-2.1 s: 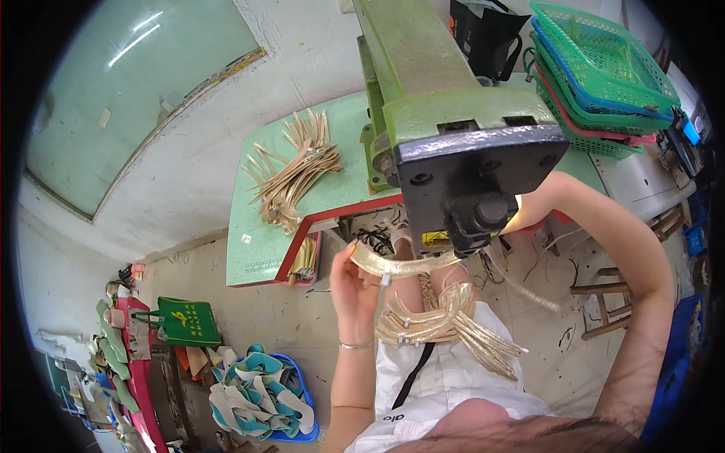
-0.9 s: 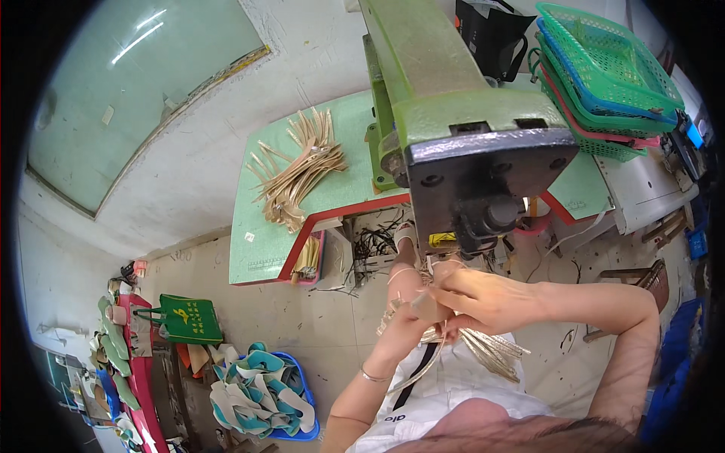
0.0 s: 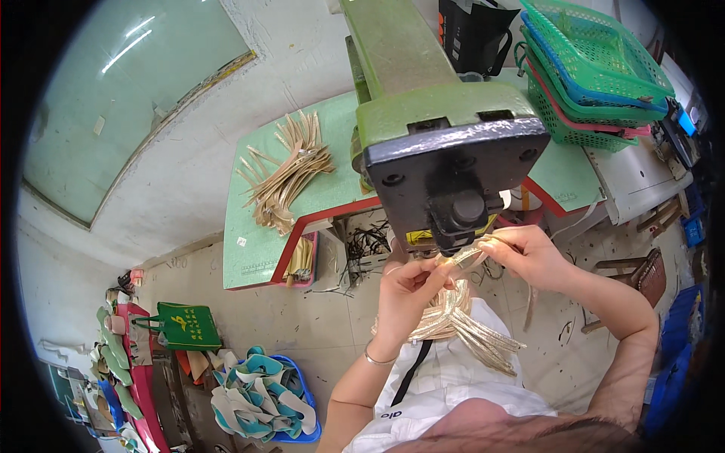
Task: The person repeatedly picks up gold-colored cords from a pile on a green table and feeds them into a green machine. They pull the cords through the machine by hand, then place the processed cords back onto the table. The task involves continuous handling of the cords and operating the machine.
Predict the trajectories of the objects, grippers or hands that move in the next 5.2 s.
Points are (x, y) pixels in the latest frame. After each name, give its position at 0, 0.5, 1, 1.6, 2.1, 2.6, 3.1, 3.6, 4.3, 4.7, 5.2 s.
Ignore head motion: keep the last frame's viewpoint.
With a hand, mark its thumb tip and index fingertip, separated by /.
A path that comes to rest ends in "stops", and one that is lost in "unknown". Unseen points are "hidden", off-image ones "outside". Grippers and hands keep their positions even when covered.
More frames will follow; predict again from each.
gold multi-cord strap: (471, 253) (466, 255) (430, 259) (436, 257) (423, 263) (417, 266) (434, 257) (422, 266) (294, 154) stops
left hand: (445, 269)/(448, 267) (427, 264)/(433, 275) (404, 277)/(404, 267) (407, 275)/(414, 285) (377, 294)/(389, 306) (362, 304)/(376, 316) (425, 268)/(415, 261) (391, 293)/(396, 302) (296, 153)/(291, 160) (364, 252)/(356, 245) (381, 326)/(378, 323)
right hand: (489, 252)/(482, 254) (485, 259)/(473, 271) (445, 259)/(440, 239) (497, 227)/(499, 236) (469, 240)/(485, 258) (460, 253)/(465, 257) (456, 257)/(454, 233) (456, 261)/(452, 248) (472, 286)/(467, 281) (425, 324)/(425, 314) (412, 339)/(408, 323)

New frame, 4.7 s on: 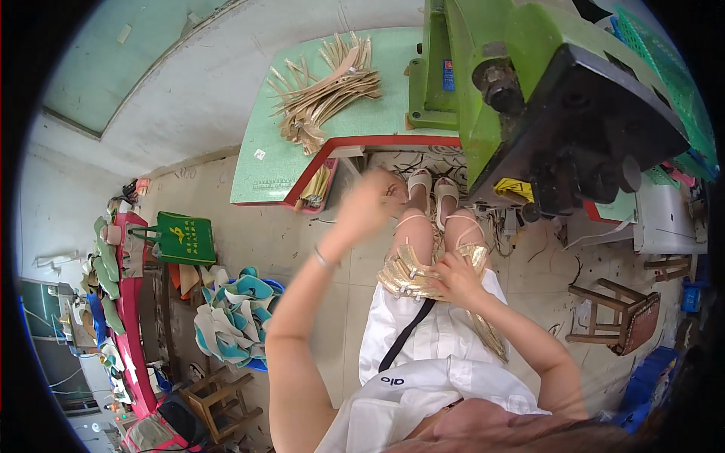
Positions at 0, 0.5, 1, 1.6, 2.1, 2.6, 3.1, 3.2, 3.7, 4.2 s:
gold multi-cord strap: hidden (405, 274) (478, 238) (469, 222) (446, 215) (455, 216) (446, 233) (451, 251) (520, 220) (468, 218)
left hand: (392, 191)/(384, 182) (389, 275)/(387, 270) (448, 251)/(445, 260) (423, 211)/(432, 218) (422, 210)/(436, 204) (468, 229)/(476, 239) (445, 255)/(453, 265) (457, 254)/(464, 252) (485, 225)/(490, 239) (435, 236)/(448, 238)
right hand: (433, 283)/(436, 273) (417, 296)/(418, 278) (505, 253)/(504, 244) (523, 207)/(516, 183) (516, 215)/(500, 183) (514, 220)/(499, 174) (467, 282)/(457, 245) (475, 278)/(462, 244) (540, 228)/(536, 248) (500, 223)/(502, 225)

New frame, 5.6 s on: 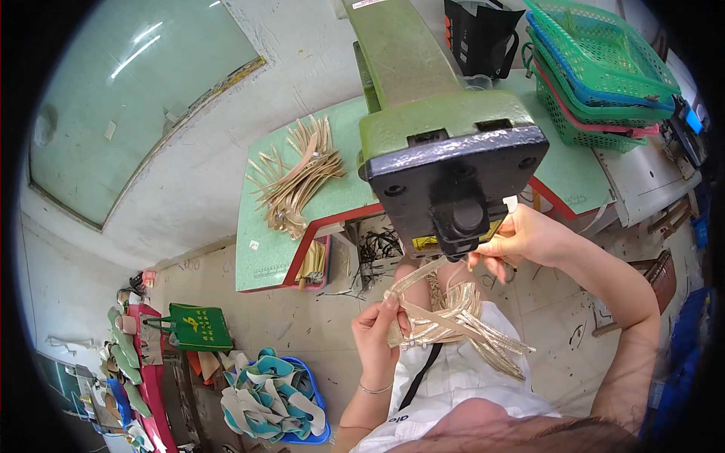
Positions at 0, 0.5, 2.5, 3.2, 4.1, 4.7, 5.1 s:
gold multi-cord strap: (424, 271) (433, 267) (426, 273) (309, 158) stops
gold multi-cord strap: hidden hidden hidden hidden (423, 307) (467, 259) (462, 261)
left hand: (388, 299)/(402, 313) (387, 287)/(388, 280) (397, 298)/(404, 304) (306, 157)/(301, 168) (406, 304)/(408, 311) (444, 268)/(453, 277) (431, 272)/(443, 278)
right hand: (479, 247)/(483, 261) (450, 263)/(455, 260) (447, 271)/(443, 278) (462, 310)/(459, 314) (445, 310)/(441, 304) (488, 238)/(480, 218) (482, 238)/(467, 220)

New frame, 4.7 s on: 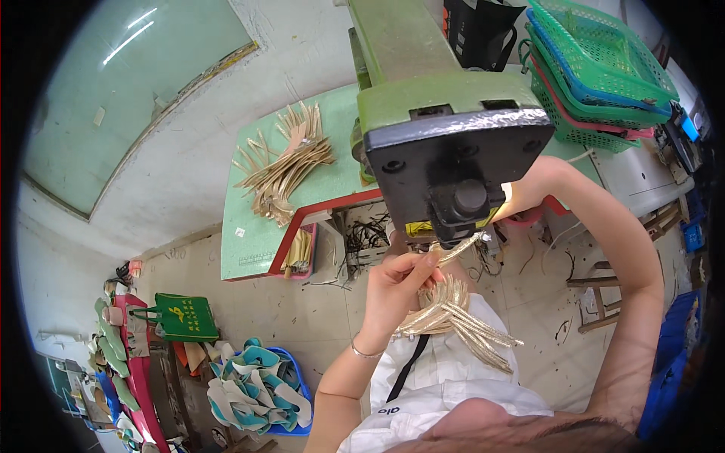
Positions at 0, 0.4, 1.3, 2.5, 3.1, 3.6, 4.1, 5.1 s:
gold multi-cord strap: (457, 249) (452, 252) (404, 255) (463, 250) (430, 255) (420, 258) (417, 258) (423, 255)
left hand: (433, 259)/(442, 268) (420, 262)/(432, 269) (456, 263)/(466, 254) (439, 266)/(447, 270) (416, 271)/(427, 272) (403, 279)/(414, 278) (397, 279)/(408, 278) (397, 273)/(413, 284)
right hand: (478, 229)/(471, 208) (473, 229)/(457, 210) (460, 246)/(445, 221) (485, 250)/(477, 260) (464, 249)/(470, 261) (454, 254)/(452, 247) (450, 255)/(447, 248) (484, 202)/(490, 231)

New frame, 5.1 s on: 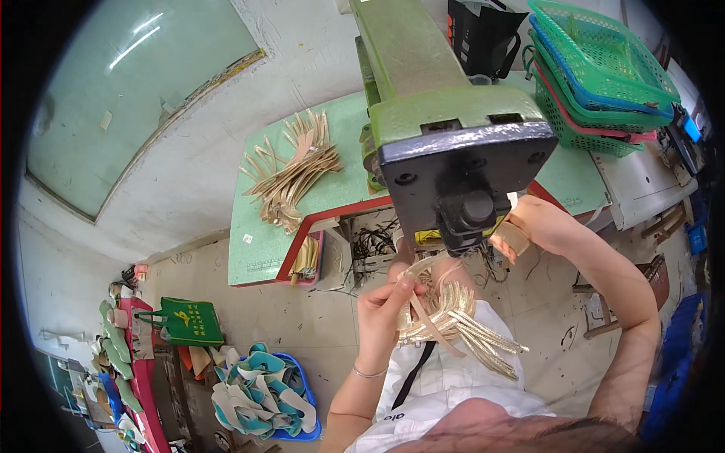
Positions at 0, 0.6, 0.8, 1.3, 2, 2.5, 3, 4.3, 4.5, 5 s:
gold multi-cord strap: (431, 262) (424, 267) (422, 268) (421, 269) (436, 262) (307, 251) (303, 154) (306, 147) stops
gold multi-cord strap: hidden hidden hidden hidden hidden hidden hidden (439, 264) (412, 266) (404, 263)
left hand: (405, 279)/(421, 290) (384, 296)/(403, 307) (382, 298)/(402, 309) (366, 306)/(387, 314) (424, 274)/(421, 280) (298, 243)/(312, 246) (308, 149)/(301, 155) (404, 274)/(411, 274) (362, 259)/(371, 260) (444, 276)/(452, 260)
right hand: (491, 209)/(497, 238) (476, 237)/(492, 254) (472, 240)/(484, 256) (461, 256)/(469, 262) (469, 264)/(493, 268) (454, 278)/(451, 287) (417, 334)/(413, 325) (479, 242)/(462, 216) (474, 251)/(457, 225) (470, 250)/(455, 224)

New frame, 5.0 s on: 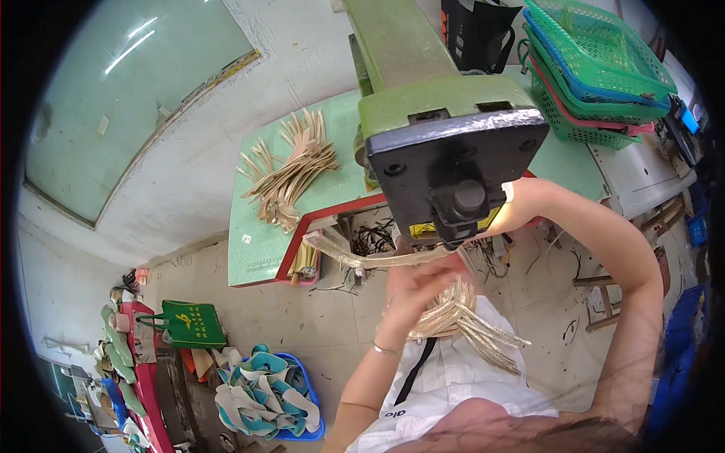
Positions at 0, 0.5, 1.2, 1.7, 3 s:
gold multi-cord strap: (402, 259) (406, 257) (455, 268) (472, 247) (426, 263)
left hand: (443, 272)/(451, 255) (414, 268)/(423, 273) (439, 272)/(445, 269) (438, 258)/(450, 269) (420, 269)/(417, 262)
right hand: (468, 245)/(453, 219) (464, 245)/(447, 216) (482, 273)/(467, 267) (488, 249)/(485, 262) (449, 253)/(448, 230)

